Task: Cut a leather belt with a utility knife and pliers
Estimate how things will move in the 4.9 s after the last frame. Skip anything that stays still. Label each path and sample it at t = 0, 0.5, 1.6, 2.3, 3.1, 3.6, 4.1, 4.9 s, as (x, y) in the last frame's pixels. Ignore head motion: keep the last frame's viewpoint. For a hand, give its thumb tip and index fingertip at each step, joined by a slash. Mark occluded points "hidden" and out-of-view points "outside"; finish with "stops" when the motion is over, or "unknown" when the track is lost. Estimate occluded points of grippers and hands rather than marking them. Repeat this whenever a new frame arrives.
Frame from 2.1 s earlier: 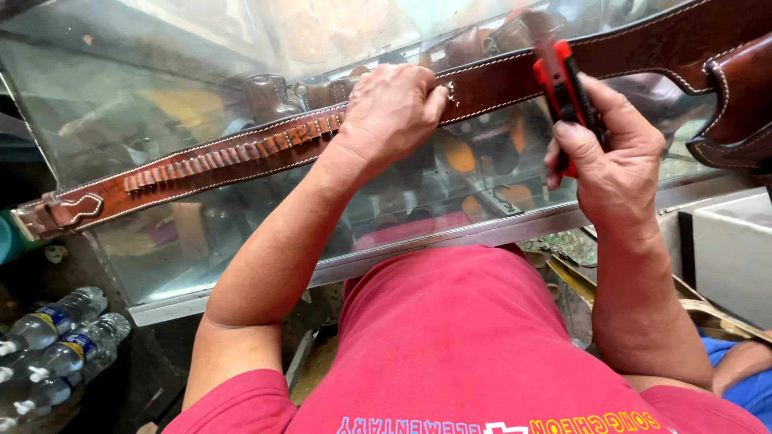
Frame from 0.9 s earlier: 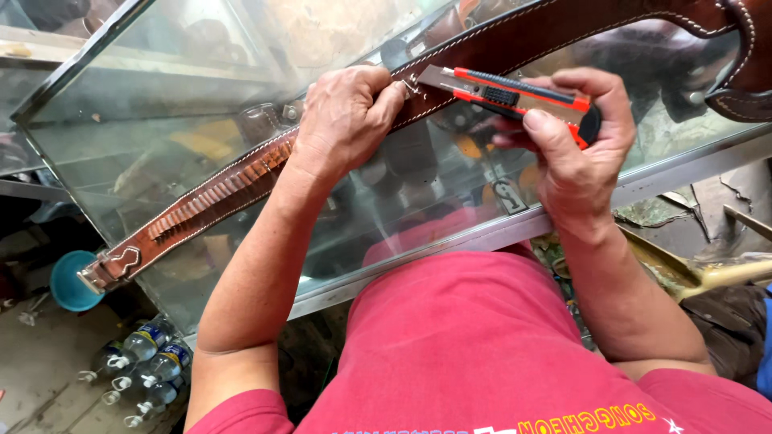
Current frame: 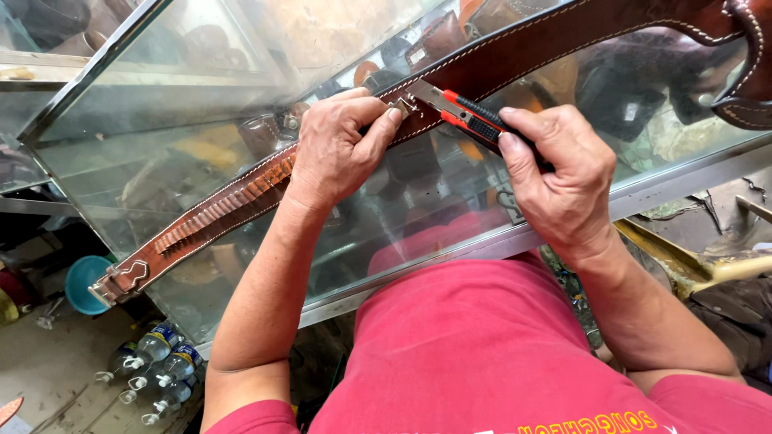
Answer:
red and black utility knife: (473, 119) (463, 124) (456, 121) (459, 123) (456, 122) (470, 118) (459, 122) (460, 126)
left hand: (395, 111)/(362, 141) (398, 116)/(384, 142) (397, 116)/(381, 143) (399, 122)/(385, 143) (402, 122)/(390, 138) stops
right hand: (508, 134)/(506, 113) (501, 140)/(492, 123) (497, 139)/(484, 123) (498, 137)/(488, 123) (497, 140)/(486, 123) (511, 131)/(503, 117) (498, 137)/(488, 121) (498, 144)/(488, 128)

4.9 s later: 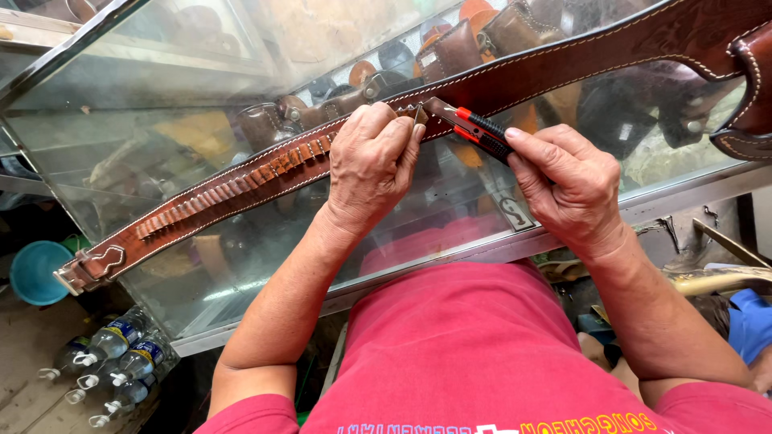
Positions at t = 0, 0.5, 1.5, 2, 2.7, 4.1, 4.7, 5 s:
left hand: (420, 124)/(407, 136) (420, 124)/(409, 136) (421, 129)/(407, 135) (421, 128)/(405, 139) (420, 130)/(406, 139) (420, 129)/(405, 144) (419, 125)/(402, 144) (420, 115)/(390, 143)
right hand: (513, 151)/(505, 134) (514, 153)/(507, 137) (523, 139)/(520, 123) (516, 145)/(511, 124) (521, 139)/(516, 122) (519, 137)/(512, 118) (518, 150)/(511, 128) (514, 147)/(513, 126)

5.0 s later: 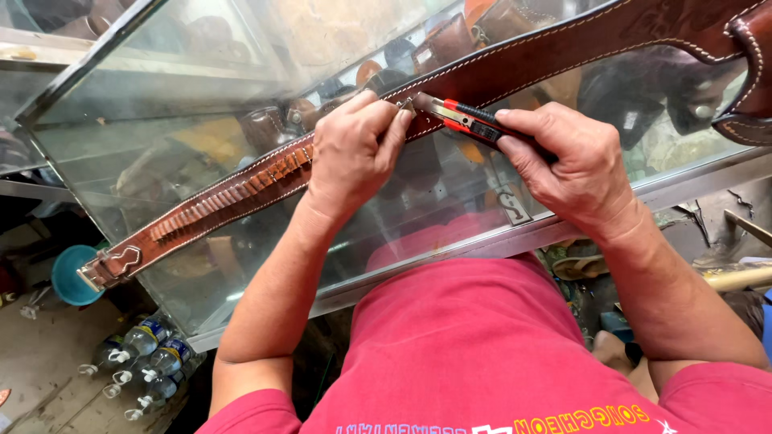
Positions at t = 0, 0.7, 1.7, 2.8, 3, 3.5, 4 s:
red and black utility knife: (469, 122) (496, 134) (471, 135) (471, 148) (507, 137) (522, 127) (479, 108)
brown leather belt with holster: (428, 104) (432, 97) (430, 99) (430, 100) (436, 97) (443, 89) (436, 102)
left hand: (408, 111)/(381, 140) (403, 92)/(391, 124) (402, 93)/(396, 122) (406, 96)/(392, 125) (416, 100)/(387, 120) (416, 98)/(395, 123) (411, 115)/(380, 142)
right hand: (504, 139)/(501, 118) (502, 163)/(516, 119) (478, 161)/(489, 123) (471, 178)/(491, 134) (502, 166)/(509, 136) (524, 148)/(517, 138) (491, 124)/(490, 86)

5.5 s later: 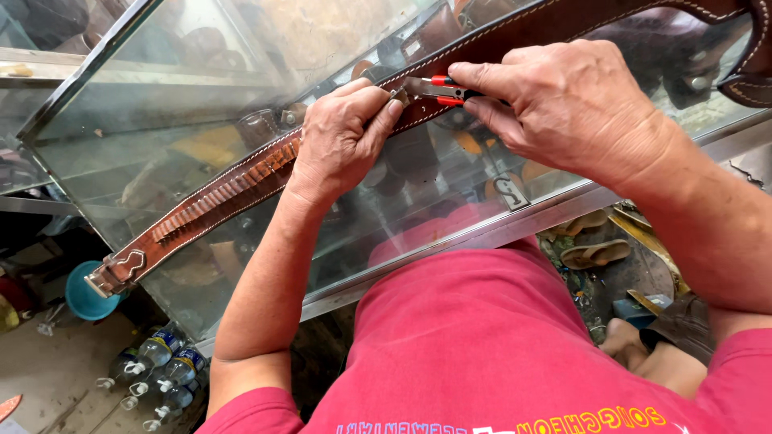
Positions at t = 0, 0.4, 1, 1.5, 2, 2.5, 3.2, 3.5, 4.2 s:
red and black utility knife: (451, 92) (465, 99) (464, 85) (449, 93) (447, 100) (452, 107) (440, 126) (451, 113) (451, 99)
left hand: (398, 100)/(371, 129) (399, 98)/(369, 125) (399, 111)/(384, 130) (398, 110)/(378, 133) (398, 105)/(372, 131) (397, 101)/(365, 127) (382, 93)/(373, 118) (377, 103)/(357, 127) (400, 95)/(372, 100)
right hand: (466, 101)/(454, 67) (488, 110)/(470, 75) (486, 93)/(470, 59) (462, 108)/(454, 70) (465, 117)/(452, 77) (465, 127)/(457, 83) (443, 151)/(445, 105) (457, 135)/(452, 90) (461, 117)/(456, 77)

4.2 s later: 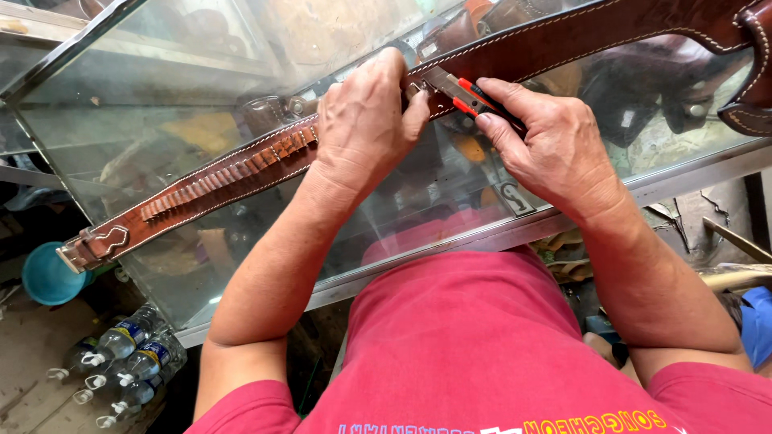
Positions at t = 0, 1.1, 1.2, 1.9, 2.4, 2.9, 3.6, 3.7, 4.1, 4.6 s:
red and black utility knife: (474, 101) (461, 110) (460, 110) (453, 110) (452, 108) (451, 109) (457, 104) (456, 104) (455, 103) (456, 89)
brown leather belt with holster: (437, 89) (428, 99) (428, 98) (425, 100) (422, 99) stops
left hand: (422, 93)/(394, 95) (408, 113)/(387, 131) (407, 114)/(385, 133) (404, 112)/(390, 137) (394, 112)/(391, 138) (396, 112)/(393, 136) (404, 113)/(394, 133) stops
right hand: (482, 119)/(481, 80) (472, 129)/(472, 89) (472, 129)/(470, 92) (470, 128)/(464, 90) (466, 126)/(462, 88) (467, 129)/(461, 91) (473, 121)/(465, 82) (472, 121)/(464, 83) (478, 123)/(463, 82) (482, 103)/(459, 70)

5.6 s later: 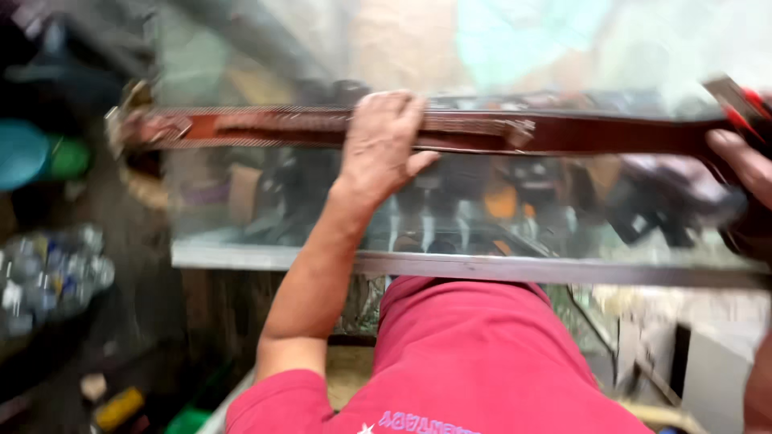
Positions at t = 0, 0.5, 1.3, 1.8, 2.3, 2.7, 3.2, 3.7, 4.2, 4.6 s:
red and black utility knife: (745, 111) (410, 217) outside outside outside outside outside outside outside outside
brown leather belt with holster: (525, 134) (460, 162) outside outside outside outside outside outside outside outside
left hand: (439, 156)/(422, 101) (326, 194)/(274, 160) outside outside outside outside outside outside outside outside

